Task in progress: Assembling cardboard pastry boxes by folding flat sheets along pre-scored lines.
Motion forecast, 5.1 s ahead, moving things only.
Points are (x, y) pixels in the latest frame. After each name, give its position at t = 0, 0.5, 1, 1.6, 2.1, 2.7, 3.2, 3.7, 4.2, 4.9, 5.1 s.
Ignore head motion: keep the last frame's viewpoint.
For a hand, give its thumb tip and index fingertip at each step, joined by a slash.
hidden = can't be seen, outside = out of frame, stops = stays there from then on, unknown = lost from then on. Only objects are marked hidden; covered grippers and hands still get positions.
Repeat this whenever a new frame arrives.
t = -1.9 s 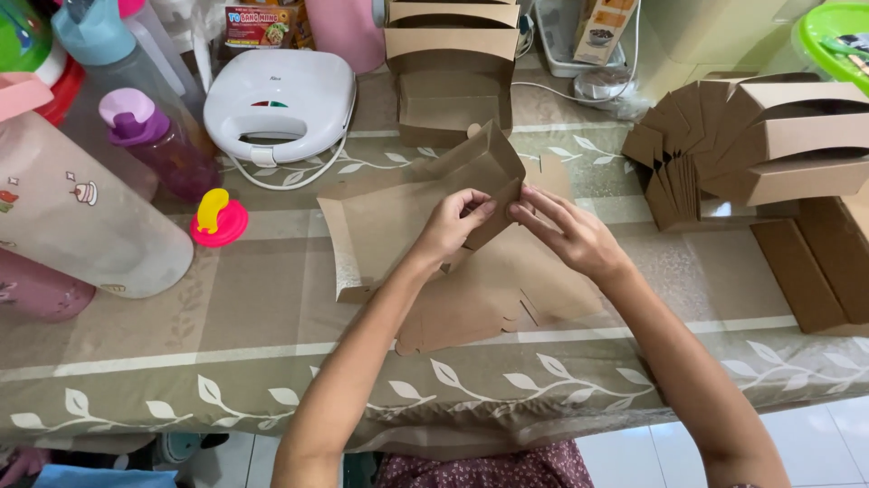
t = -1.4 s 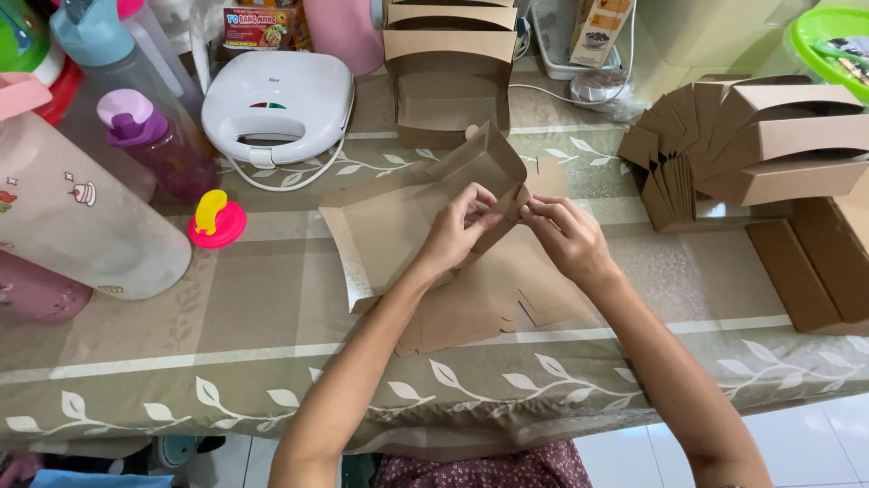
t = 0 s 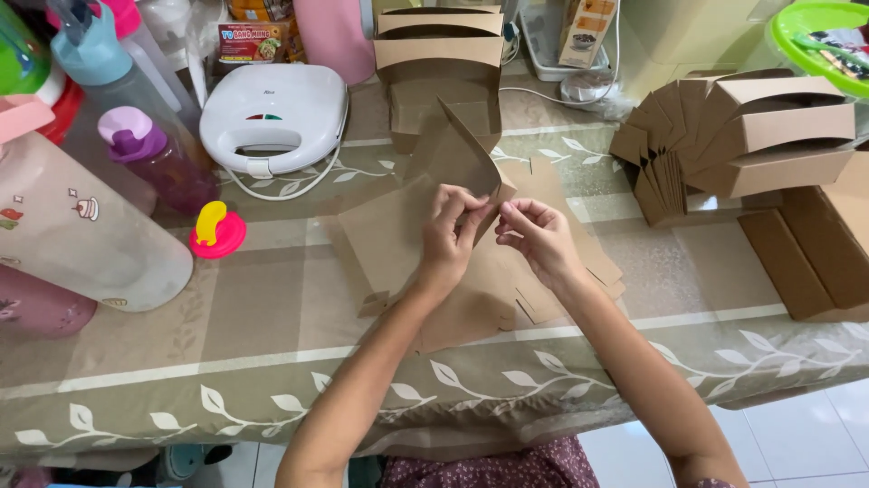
brown cardboard pastry box: (428, 192) (424, 204) (431, 206) (437, 193) (442, 179) (447, 171) (455, 169) (457, 156) (518, 150) (426, 177) (417, 214)
left hand: (483, 205)/(479, 209) (485, 207)/(486, 211) (487, 209)/(489, 209) (467, 203)/(467, 195) (474, 216)/(467, 212) (480, 213)/(471, 202) (485, 218)/(481, 215) (488, 228)/(491, 230) (480, 222)/(491, 221) (468, 206)/(468, 188) (468, 214)/(470, 189)
right hand: (504, 207)/(504, 210) (497, 207)/(518, 188) (509, 198)/(507, 202) (461, 246)/(466, 223) (490, 224)/(495, 226) (501, 219)/(507, 213) (502, 224)/(511, 218) (546, 217)/(557, 170) (526, 235)/(555, 178) (514, 197)/(516, 193) (479, 201)/(491, 199)

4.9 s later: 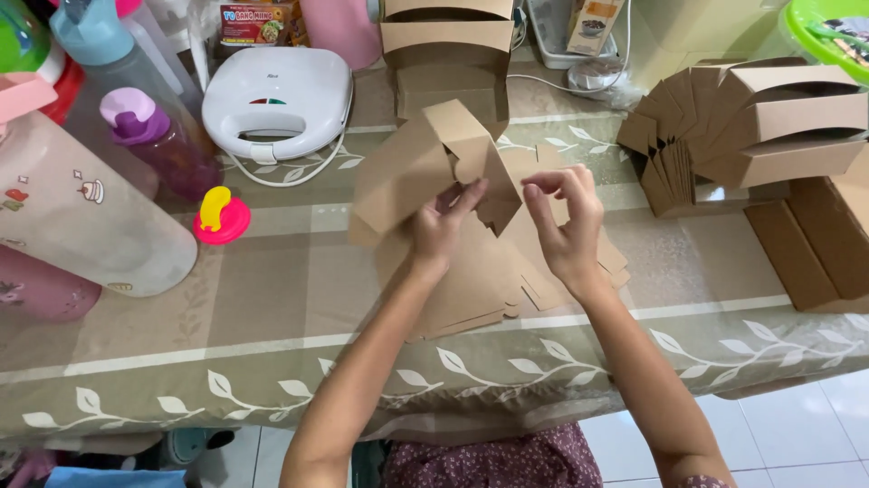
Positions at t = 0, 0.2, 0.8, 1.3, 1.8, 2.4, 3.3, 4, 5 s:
brown cardboard pastry box: (434, 165) (426, 203) (437, 196) (435, 187) (435, 172) (432, 164) (437, 166) (438, 161) (468, 165)
left hand: (477, 195)/(477, 177) (475, 204)/(478, 178) (472, 207)/(468, 185) (480, 194)/(479, 180) (482, 185)/(477, 179) (479, 175)/(476, 182) (481, 181)/(476, 180) (484, 184)/(471, 172) (516, 214)/(491, 197)
right hand: (525, 186)/(527, 181) (490, 190)/(501, 187) (505, 171)/(522, 175) (510, 170)/(517, 171) (494, 183)/(517, 147) (479, 204)/(507, 178) (500, 197)/(511, 195) (500, 203)/(511, 192) (517, 212)/(527, 142)

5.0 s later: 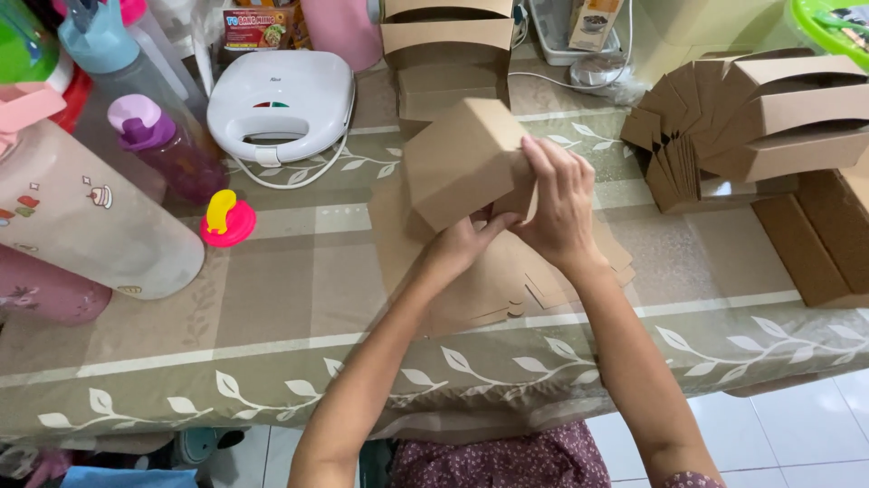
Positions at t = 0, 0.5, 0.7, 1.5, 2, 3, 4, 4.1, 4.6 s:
brown cardboard pastry box: (468, 163) (454, 151) (473, 163) (480, 167) (476, 172) stops
left hand: (517, 211)/(492, 194) (433, 159)/(418, 141) (479, 189)/(467, 204) (503, 215)/(501, 214) (506, 214)/(500, 226) (505, 222)/(494, 236) (498, 226)/(493, 240) (495, 231)/(494, 240) (491, 249)/(494, 231)
right hand: (519, 209)/(527, 138) (479, 255)/(517, 150) (540, 205)/(569, 148) (527, 197)/(530, 187) (527, 211)/(521, 203) (516, 217)/(509, 212) (514, 221)/(510, 218) (511, 228)/(508, 226) (511, 240)/(507, 236)

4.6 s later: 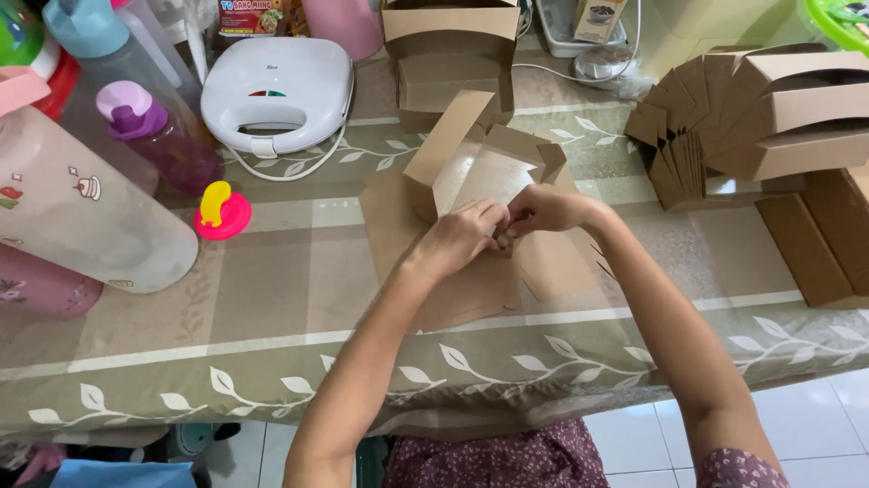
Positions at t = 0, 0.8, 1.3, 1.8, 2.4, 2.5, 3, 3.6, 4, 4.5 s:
brown cardboard pastry box: (478, 168) (476, 172) (479, 171) (472, 204) (504, 170) (502, 170) (505, 169) (503, 168) (493, 165) (489, 165)
left hand: (494, 246)/(497, 228) (503, 260)/(502, 241) (510, 257)/(505, 250) (454, 232)/(433, 222) (499, 218)/(498, 203) (496, 215)/(496, 200) (494, 210)/(496, 199) (503, 224)/(502, 213) (507, 224)/(506, 212) (508, 231)/(508, 220)
right hand: (513, 237)/(510, 233) (510, 237)/(507, 241) (512, 245)/(508, 244) (554, 234)/(539, 216) (526, 220)/(532, 210) (522, 220)/(526, 213) (523, 227)/(522, 227) stops

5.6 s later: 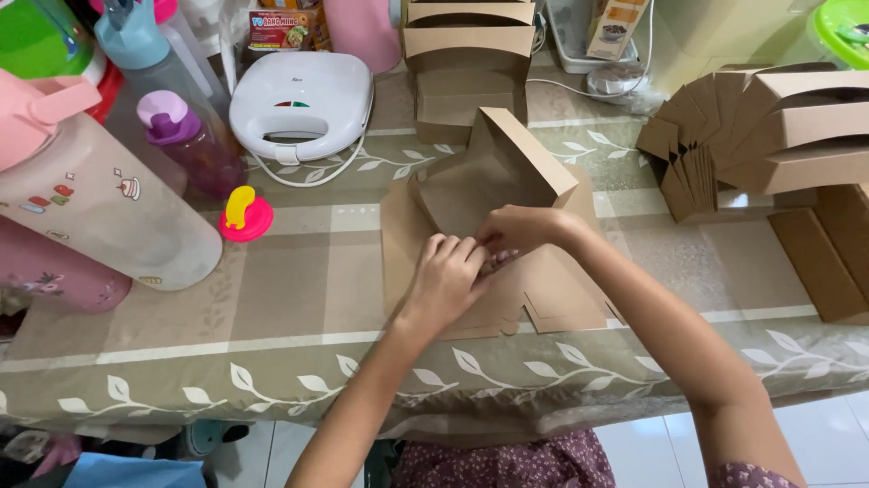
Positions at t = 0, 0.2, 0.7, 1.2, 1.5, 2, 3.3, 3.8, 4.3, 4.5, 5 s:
brown cardboard pastry box: (492, 183) (489, 185) (494, 193) (519, 218) (543, 219) (544, 216) (524, 218) (456, 216) (436, 218) (447, 210) (483, 226)
stack of nested cardboard boxes: (470, 65) (470, 65) (470, 65) (470, 65) (470, 65) (470, 65) (470, 65) (470, 65) (475, 61) (516, 33) (481, 85)
left hand: (494, 278)/(479, 263) (483, 281)/(471, 266) (483, 275)/(472, 269) (475, 262)/(479, 265) (464, 222)/(461, 228) (469, 219)/(452, 168) (470, 201)/(460, 207) (404, 191)/(397, 196) (367, 201)/(370, 210) (379, 192)/(384, 199) (415, 168)/(419, 170)
right hand: (487, 255)/(485, 260) (484, 258)/(478, 265) (490, 257)/(478, 259) (493, 214)/(494, 199) (556, 190)/(575, 158) (584, 158)/(577, 166) (577, 197)/(602, 169) (536, 133)/(533, 110) (487, 131)/(489, 127) (515, 104)/(520, 107) (521, 179)/(518, 191)

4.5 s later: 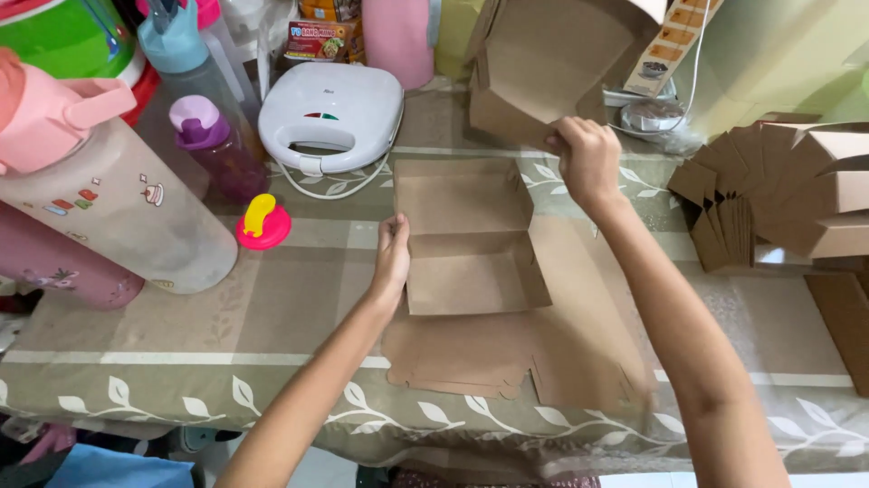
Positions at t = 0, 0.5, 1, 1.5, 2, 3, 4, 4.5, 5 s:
brown cardboard pastry box: (468, 237) (503, 256) (493, 274) (493, 275) (493, 281) hidden hidden hidden hidden
stack of nested cardboard boxes: (557, 65) (519, 120) (522, 172) (527, 173) (521, 181) (512, 187) (509, 191) (470, 161) (465, 170)
left hand: (401, 213)/(405, 220) (440, 192)/(443, 193) (430, 200)/(440, 195) (435, 190)/(430, 194) (439, 196)/(437, 196) (483, 218)/(434, 189) (453, 239)/(446, 221) (450, 209)/(456, 202) (431, 233)/(429, 219)
right hand: (548, 135)/(553, 139) (552, 218)/(547, 230) (565, 261)/(537, 262) (559, 259)/(539, 264) (550, 264)/(548, 271) (582, 211)/(580, 204) (570, 220)/(564, 215) (547, 257)/(608, 163) (594, 204)/(589, 168)

